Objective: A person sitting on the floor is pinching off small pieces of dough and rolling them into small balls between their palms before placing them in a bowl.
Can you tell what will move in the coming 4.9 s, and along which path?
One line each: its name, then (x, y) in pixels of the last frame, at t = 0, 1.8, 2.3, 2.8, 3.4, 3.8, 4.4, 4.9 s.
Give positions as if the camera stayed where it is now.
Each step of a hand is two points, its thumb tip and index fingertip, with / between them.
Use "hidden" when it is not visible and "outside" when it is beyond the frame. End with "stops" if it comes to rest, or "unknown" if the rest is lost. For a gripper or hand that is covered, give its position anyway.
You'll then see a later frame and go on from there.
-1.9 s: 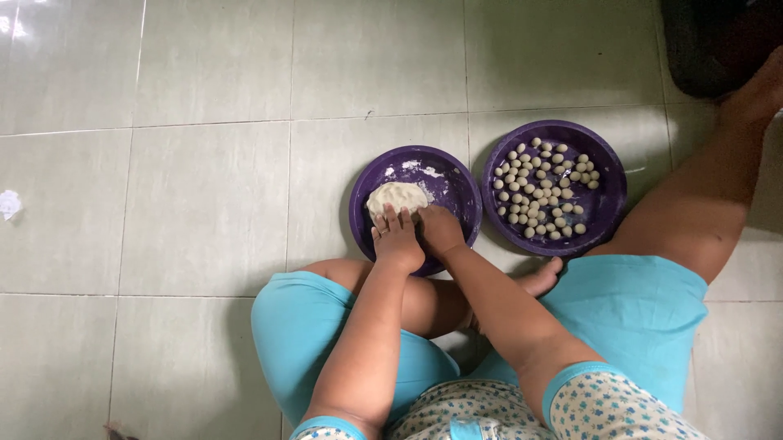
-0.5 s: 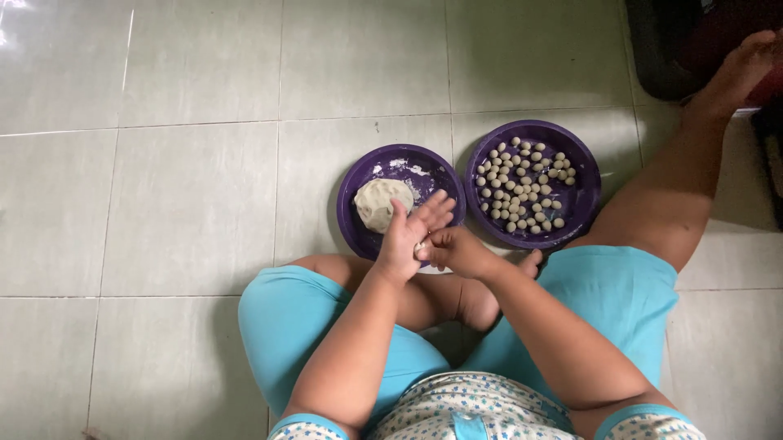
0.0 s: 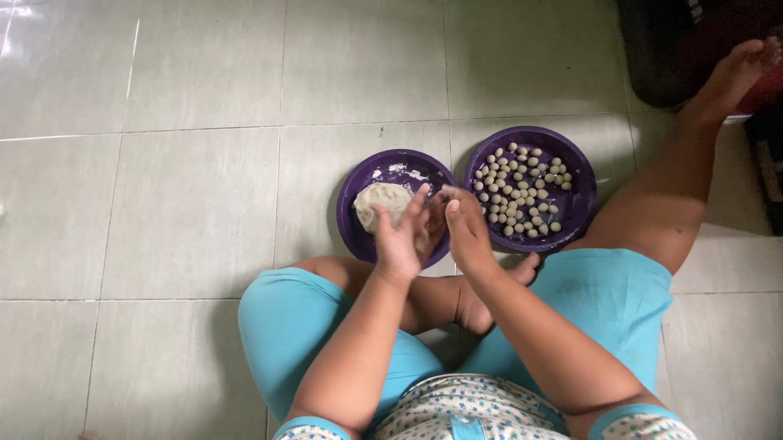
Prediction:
small dough piece: hidden hidden (470, 251) (465, 254) (461, 258) (462, 258) (451, 258) hidden
left hand: (367, 208)/(428, 188) (441, 220)/(455, 196) (460, 230)/(463, 201) (438, 227)/(459, 197) (406, 232)/(450, 189) (412, 222)/(441, 186) (399, 220)/(436, 181) (409, 220)/(434, 183)
right hand: (443, 202)/(427, 194) (504, 199)/(489, 177) (515, 195)/(494, 169) (505, 200)/(490, 172) (494, 213)/(471, 178) (498, 216)/(478, 179) (495, 214)/(475, 179) (475, 227)/(458, 188)

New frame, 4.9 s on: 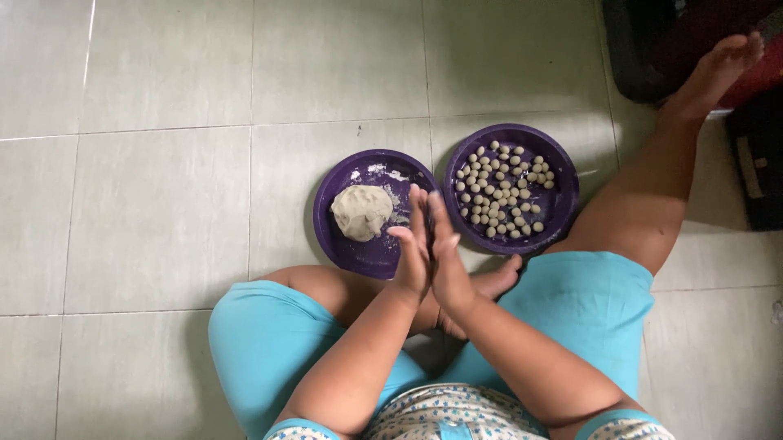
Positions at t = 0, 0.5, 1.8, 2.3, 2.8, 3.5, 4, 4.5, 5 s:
left hand: (387, 232)/(413, 189) (405, 224)/(424, 191) (390, 227)/(411, 194) (399, 229)/(420, 194) (403, 219)/(417, 217) (406, 208)/(406, 193) (365, 226)/(362, 194) (358, 233)/(353, 200) (358, 235)/(351, 202)
right hand: (455, 239)/(438, 196) (476, 206)/(467, 175) (457, 222)/(439, 192) (464, 213)/(446, 183) (476, 219)/(462, 208) (439, 215)/(437, 211) (393, 224)/(393, 214) (372, 225)/(369, 219) (375, 231)/(374, 226)

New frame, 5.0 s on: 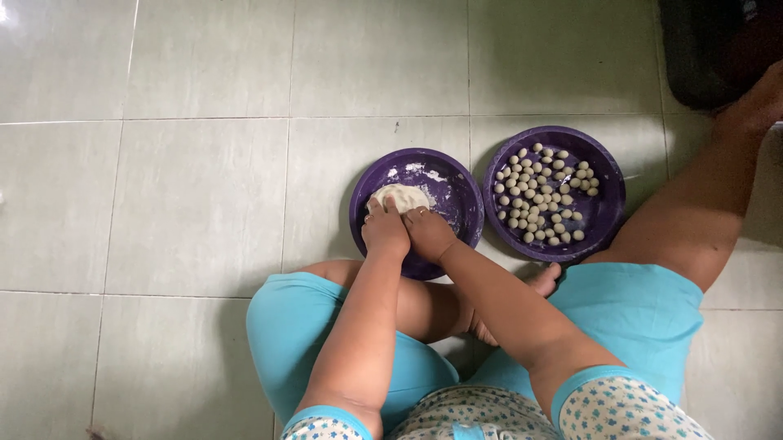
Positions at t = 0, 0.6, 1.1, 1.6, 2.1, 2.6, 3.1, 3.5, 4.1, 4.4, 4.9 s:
small dough piece: hidden hidden (433, 216) (442, 241) hidden hidden hidden (483, 272) hidden hidden hidden
left hand: (393, 232)/(387, 198) (398, 233)/(387, 197) (401, 228)/(388, 196) (399, 196)/(464, 182) (444, 218)/(501, 187) (429, 215)/(469, 183) (434, 228)/(458, 189) (428, 238)/(469, 189) (434, 232)/(457, 188) (440, 235)/(454, 189) (425, 242)/(445, 185)
right hand: (409, 228)/(408, 223) (419, 226)/(405, 205) (440, 217)/(435, 207) (444, 242)/(447, 233) (542, 193)/(506, 187) (504, 238)/(478, 186) (514, 242)/(490, 195) (536, 225)/(515, 183) (515, 256)/(492, 205) (519, 239)/(498, 197) (508, 245)/(489, 206)

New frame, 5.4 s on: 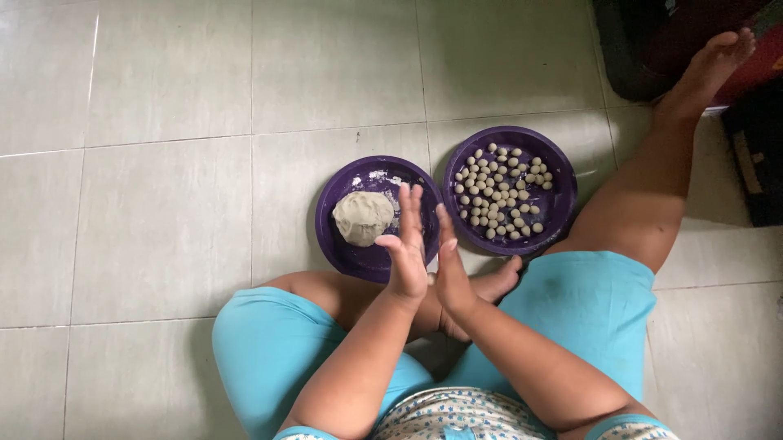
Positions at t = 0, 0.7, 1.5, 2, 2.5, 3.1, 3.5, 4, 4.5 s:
small dough piece: (431, 279) (448, 273) hidden hidden hidden hidden hidden (439, 268) (442, 261)
left hand: (380, 244)/(408, 185) (433, 243)/(429, 206) (389, 232)/(403, 193) (400, 237)/(414, 196) (410, 239)/(421, 199) (410, 235)/(420, 199) (427, 242)/(408, 203) (396, 244)/(423, 196) (397, 234)/(424, 203)
right hand: (459, 241)/(446, 206) (483, 213)/(455, 177) (456, 234)/(434, 201) (453, 231)/(432, 202) (453, 227)/(433, 202) (457, 224)/(443, 201) (463, 217)/(449, 193) (442, 245)/(420, 217) (475, 221)/(454, 209)

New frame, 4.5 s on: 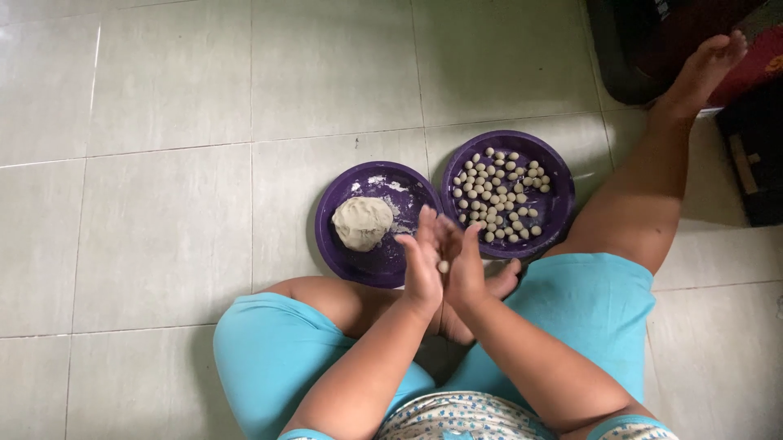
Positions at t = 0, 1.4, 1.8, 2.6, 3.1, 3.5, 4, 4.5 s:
left hand: (398, 239)/(425, 208) (356, 223)/(355, 223) (359, 241)/(359, 208) (355, 253)/(356, 217) (355, 255)/(356, 218) (354, 253)/(354, 217) (352, 251)/(346, 217) (355, 251)/(347, 218)
right hand: (475, 226)/(454, 213) (405, 233)/(406, 238) (374, 239)/(372, 229) (365, 238)/(364, 225) (374, 243)/(373, 234) (375, 237)/(374, 226) (394, 235)/(390, 214) (421, 240)/(437, 211)

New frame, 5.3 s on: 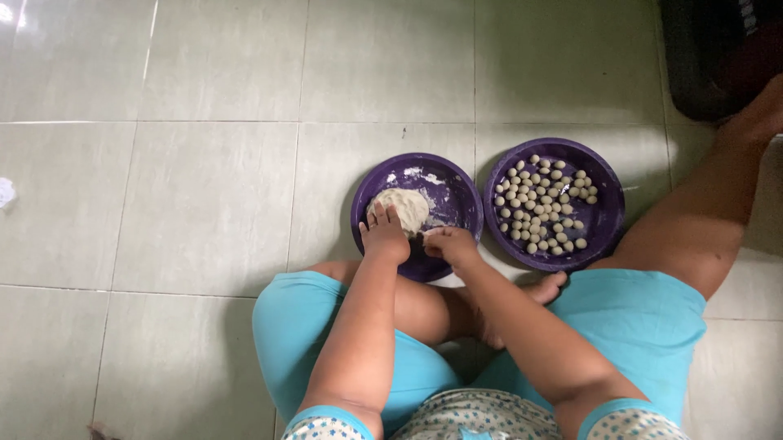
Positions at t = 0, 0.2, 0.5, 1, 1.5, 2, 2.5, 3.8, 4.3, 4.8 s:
small dough piece: (427, 232) (447, 235) (444, 252) hidden hidden hidden hidden (476, 268) (475, 272) (479, 278)
left hand: (397, 240)/(390, 209) (405, 236)/(391, 202) (416, 200)/(450, 192) (412, 218)/(470, 192) (427, 240)/(455, 202) (451, 247)/(469, 195) (462, 244)/(469, 193) (421, 235)/(449, 192) (433, 247)/(451, 192) (417, 233)/(442, 186)
right hand: (426, 239)/(424, 236) (452, 241)/(447, 229) (453, 250)/(453, 246) (501, 215)/(484, 180) (478, 222)/(465, 181) (514, 222)/(491, 187) (504, 225)/(490, 191) (527, 222)/(494, 181) (532, 220)/(493, 179) (525, 222)/(497, 187)

